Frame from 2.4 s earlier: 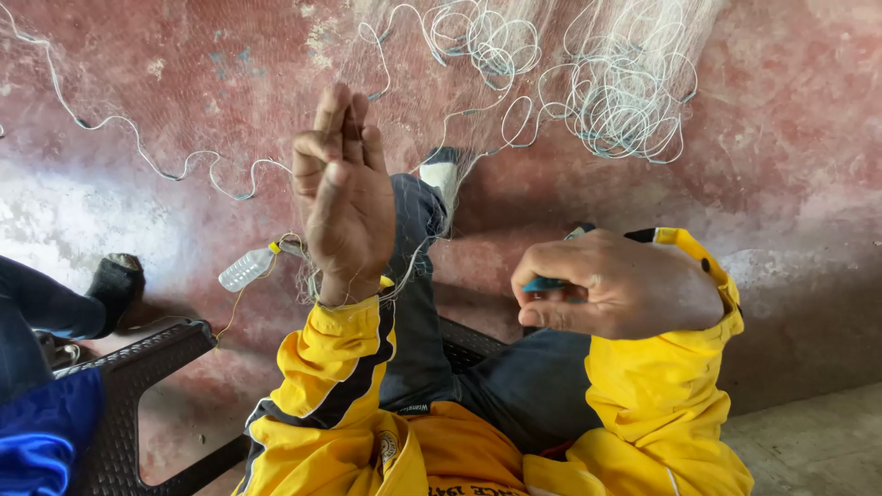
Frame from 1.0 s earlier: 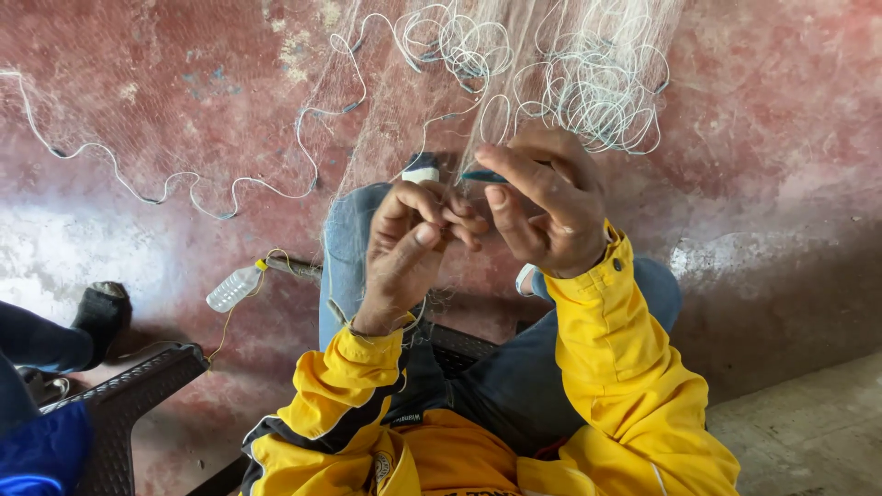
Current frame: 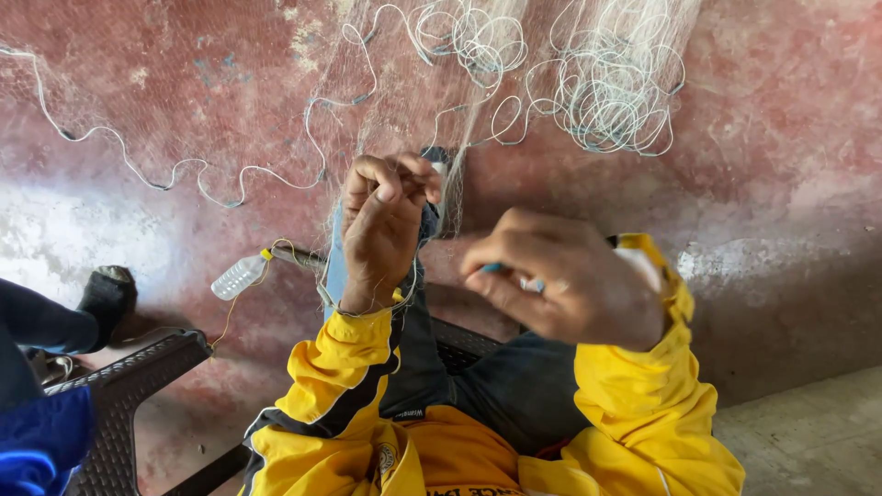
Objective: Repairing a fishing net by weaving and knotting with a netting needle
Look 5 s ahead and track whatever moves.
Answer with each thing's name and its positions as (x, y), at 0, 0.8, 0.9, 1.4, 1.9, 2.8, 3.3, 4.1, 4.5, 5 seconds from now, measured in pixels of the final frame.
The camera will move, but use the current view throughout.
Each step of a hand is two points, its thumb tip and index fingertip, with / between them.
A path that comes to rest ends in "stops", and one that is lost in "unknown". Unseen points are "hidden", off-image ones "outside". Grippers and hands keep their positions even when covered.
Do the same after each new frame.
blue netting needle: (513, 276) (475, 194) (487, 186) (507, 170) (587, 131) (493, 291) (469, 306) (487, 178) (500, 175) (506, 169)
fishing net with white cord: (413, 110) (419, 113) (421, 113) (426, 113) (423, 111) (416, 111) (410, 114) (417, 113) (425, 112) (444, 108)
left hand: (390, 189)/(392, 196) (432, 188)/(407, 195) (427, 185)/(403, 193) (437, 190)/(411, 191) (397, 185)/(387, 185) (405, 178)/(386, 178) (425, 173)/(389, 184) (382, 165)/(395, 172) (397, 162)/(423, 198) (406, 159)/(457, 187)
right hand: (471, 283)/(468, 274) (460, 201)/(446, 180) (464, 192)/(463, 176) (517, 178)/(496, 149) (578, 143)/(553, 134) (458, 307)/(450, 306) (427, 316)/(422, 320) (491, 186)/(457, 161) (488, 178)/(489, 167) (498, 191)/(482, 177)

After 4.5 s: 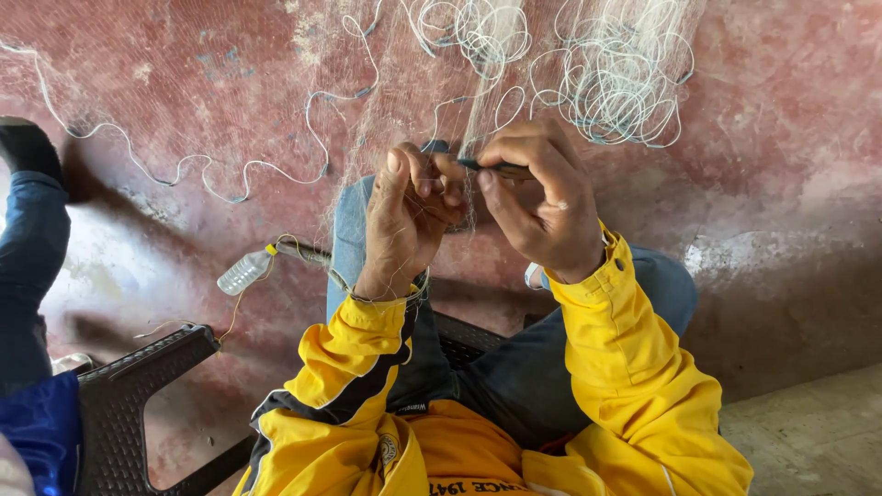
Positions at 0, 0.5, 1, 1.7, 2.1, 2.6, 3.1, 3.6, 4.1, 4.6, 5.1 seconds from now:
blue netting needle: (496, 167) (500, 160) (552, 131) (562, 213) (531, 236) (492, 164) (498, 143) (505, 144) stops
fishing net with white cord: (420, 103) (440, 99) (435, 97) (433, 95) (431, 95) (433, 97) (444, 97) stops
left hand: (393, 154)/(420, 191) (402, 151)/(454, 179) (440, 170)/(422, 181) (449, 151)/(406, 170) (471, 159)/(417, 176) (432, 126)/(419, 175) (458, 135)/(445, 181) stops
right hand: (483, 170)/(485, 159) (493, 182)/(476, 169) (524, 139)/(515, 120) (508, 217)/(492, 216) (478, 252)/(461, 235) (498, 170)/(476, 134) (508, 143)/(503, 133) stops

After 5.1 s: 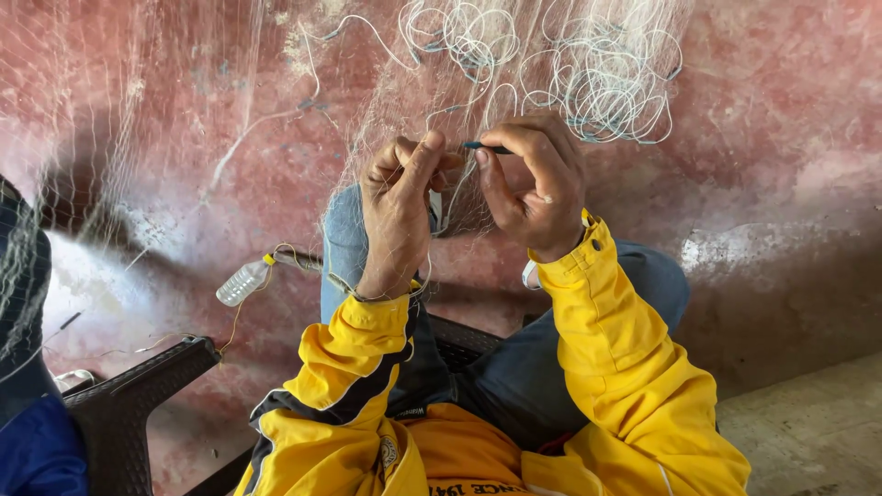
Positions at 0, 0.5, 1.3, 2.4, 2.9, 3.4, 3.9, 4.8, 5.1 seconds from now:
blue netting needle: (489, 147) (478, 153) (470, 154) (608, 112) (509, 204) (469, 238) (554, 222) (438, 187) (397, 198)
fishing net with white cord: (427, 103) (428, 106) (429, 104) (434, 99) (417, 99) (413, 91) (382, 84) (329, 120) (319, 118)
left hand: (436, 137)/(426, 183) (441, 140)/(436, 185) (435, 137)/(431, 182) (441, 144)/(418, 184) (413, 140)/(393, 181) (437, 138)/(386, 174) (465, 152)/(435, 161) (437, 191)/(443, 187) (386, 167)/(402, 182)
right hand: (484, 145)/(482, 137) (486, 155)/(471, 134) (480, 149)/(472, 142) (610, 126)/(593, 117) (472, 216)/(463, 212) (432, 237)/(423, 243) (553, 227)/(530, 206) (440, 218)/(440, 195) (510, 297)/(527, 263)

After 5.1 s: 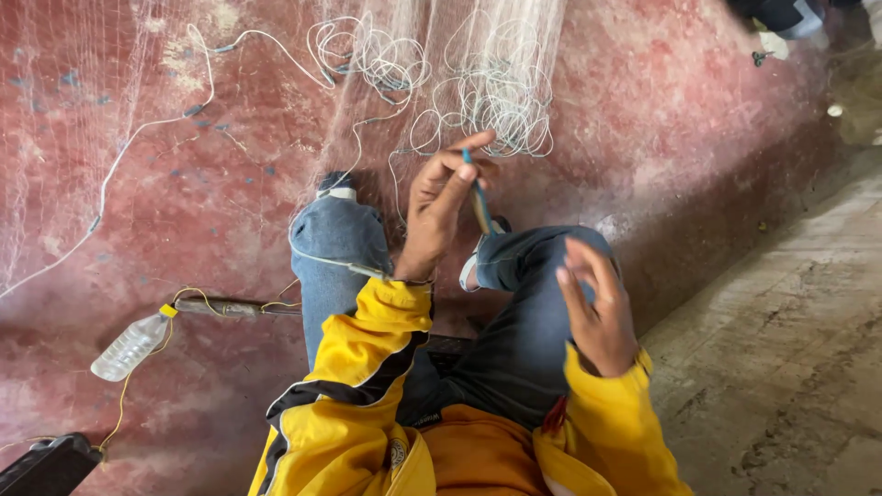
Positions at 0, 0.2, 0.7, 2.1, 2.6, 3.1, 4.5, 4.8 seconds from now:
blue netting needle: (477, 193) (453, 193) (437, 197) (448, 187) (453, 187) (443, 170) (430, 164) (428, 166)
fishing net with white cord: (393, 121) (391, 119) (406, 127) (407, 107) (414, 109) (412, 103) (415, 110) (409, 112)
red-handled scissors: (557, 413) (557, 413) (562, 413) (514, 166) (521, 166) (551, 195) (557, 391) (558, 368)
left hand: (467, 165)/(479, 179) (441, 166)/(441, 178) (430, 165)/(438, 179) (442, 164)/(446, 176) (451, 164)/(454, 178) (428, 137)/(437, 148) (414, 142)/(419, 147) (412, 143)/(423, 146)
right hand: (564, 271)/(572, 241) (579, 368)/(584, 354) (556, 418)/(576, 388) (518, 186)/(518, 149) (525, 189)/(523, 153) (528, 232)/(557, 189) (553, 410)/(556, 368) (553, 381)/(559, 345)

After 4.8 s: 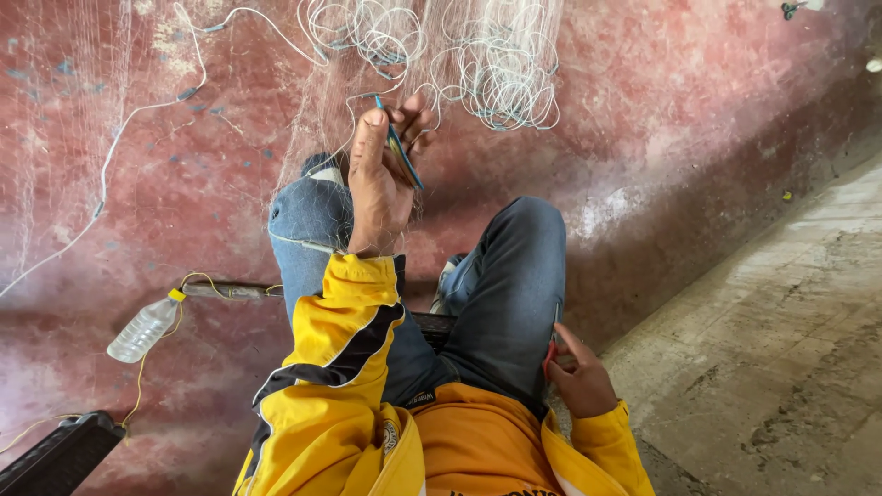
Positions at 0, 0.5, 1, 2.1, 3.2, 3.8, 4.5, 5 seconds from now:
blue netting needle: (400, 143) (421, 152) (419, 152) (431, 154) (421, 229) (438, 272) (481, 282) (529, 297)
fishing net with white cord: (375, 85) (384, 87) (381, 85) (374, 109) (417, 155) (428, 196) (445, 210) (459, 230)
red-handled scissors: (551, 349) (547, 360) (551, 364) (537, 367) (557, 371) (562, 392) stops
left hand: (380, 119)/(393, 122) (404, 123)/(419, 128) (403, 125)/(416, 130) (414, 127)/(432, 128) (383, 208)/(397, 193) (414, 239)/(440, 221) (453, 259)/(471, 238) (502, 273)/(513, 254)
right hand: (549, 362)/(555, 324) (543, 383)/(554, 346) (550, 386)/(551, 346) (533, 373)/(546, 335) (554, 371)/(554, 347) (535, 395)/(555, 352) (537, 409)/(559, 349) (575, 367)/(578, 332)

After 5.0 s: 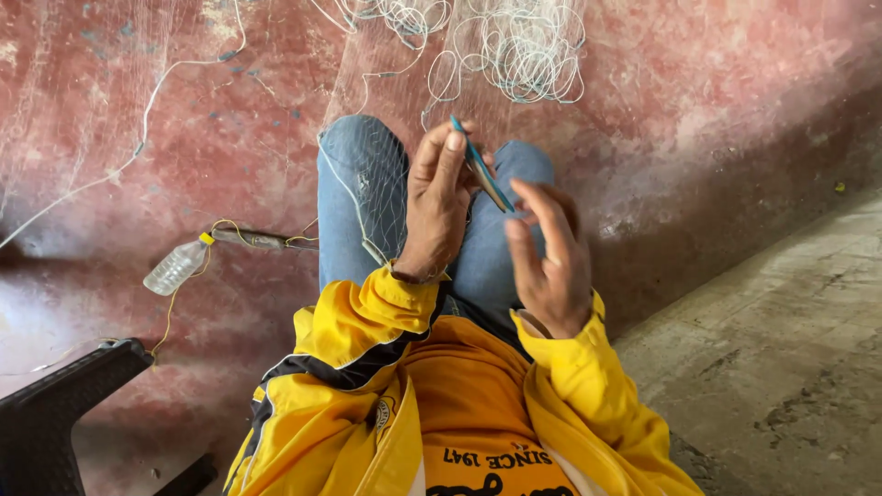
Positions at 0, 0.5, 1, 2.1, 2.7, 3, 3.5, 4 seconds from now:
blue netting needle: (482, 168) (538, 163) (502, 161) (456, 228) (585, 250) (604, 268) (638, 275) (631, 291)
fishing net with white cord: (413, 90) (438, 103) (422, 71) (402, 114) (452, 132) (461, 143) (469, 158) (469, 161)
left hand: (454, 138)/(469, 124) (447, 172)/(466, 160) (317, 147)/(412, 102) (308, 205)/(346, 196) (290, 177)/(299, 174) (304, 190)/(312, 183) (348, 214)/(348, 199) (356, 228)/(350, 236)
right hand: (514, 221)/(516, 182) (534, 187)/(532, 171) (514, 184)/(509, 149) (430, 204)/(442, 263) (572, 238)/(564, 234) (596, 248)/(586, 240) (628, 256)/(628, 242) (623, 267)/(621, 266)

